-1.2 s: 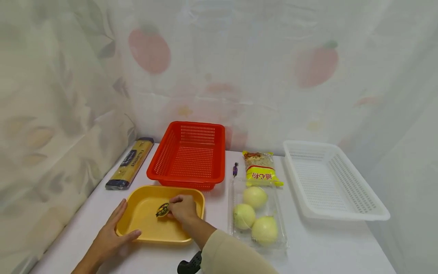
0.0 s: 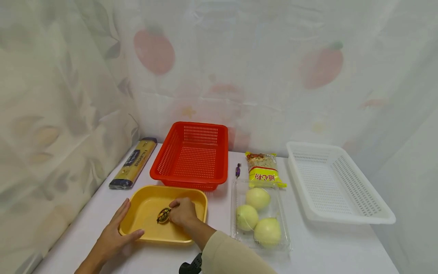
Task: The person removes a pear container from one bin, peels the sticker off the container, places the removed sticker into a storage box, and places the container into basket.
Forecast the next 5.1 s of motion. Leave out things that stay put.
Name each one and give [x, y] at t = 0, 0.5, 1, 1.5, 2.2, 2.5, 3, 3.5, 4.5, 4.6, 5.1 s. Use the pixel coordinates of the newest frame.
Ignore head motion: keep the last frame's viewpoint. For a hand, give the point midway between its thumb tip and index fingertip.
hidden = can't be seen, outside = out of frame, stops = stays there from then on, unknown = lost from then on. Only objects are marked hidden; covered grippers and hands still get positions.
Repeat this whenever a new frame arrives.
right hand: [164, 214] [165, 215] [165, 217] [166, 215] [164, 208] [164, 204] [168, 202] [174, 203] [206, 196] [209, 196] [229, 193]

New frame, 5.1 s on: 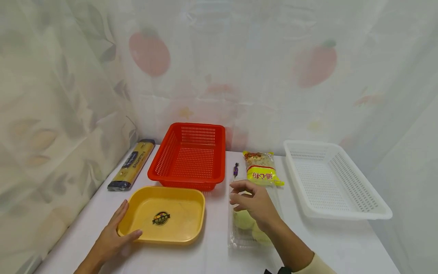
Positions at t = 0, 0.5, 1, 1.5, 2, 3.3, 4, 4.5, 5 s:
right hand: [226, 192] [245, 191] [264, 192] [276, 197] [276, 204] [266, 207] stops

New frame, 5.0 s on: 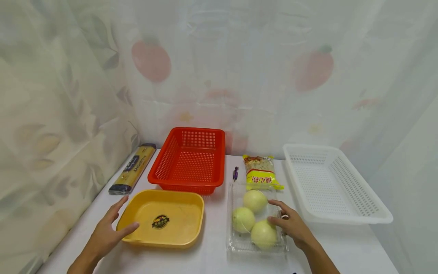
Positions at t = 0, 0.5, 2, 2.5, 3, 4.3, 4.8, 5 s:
left hand: [127, 209] [134, 203] [175, 204] [199, 208] [218, 212] [234, 212] stops

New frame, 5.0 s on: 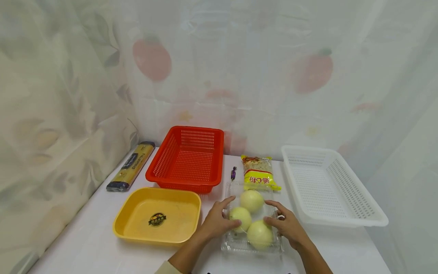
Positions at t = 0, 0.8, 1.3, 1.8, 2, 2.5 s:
clear plastic container of three pears: [252, 219] [254, 219] [253, 212] [249, 197] [245, 190] [234, 172]
left hand: [233, 210] [236, 212] [235, 203] [230, 188] [227, 180] [214, 160]
right hand: [260, 211] [261, 211] [261, 203] [257, 189] [255, 182] [243, 162]

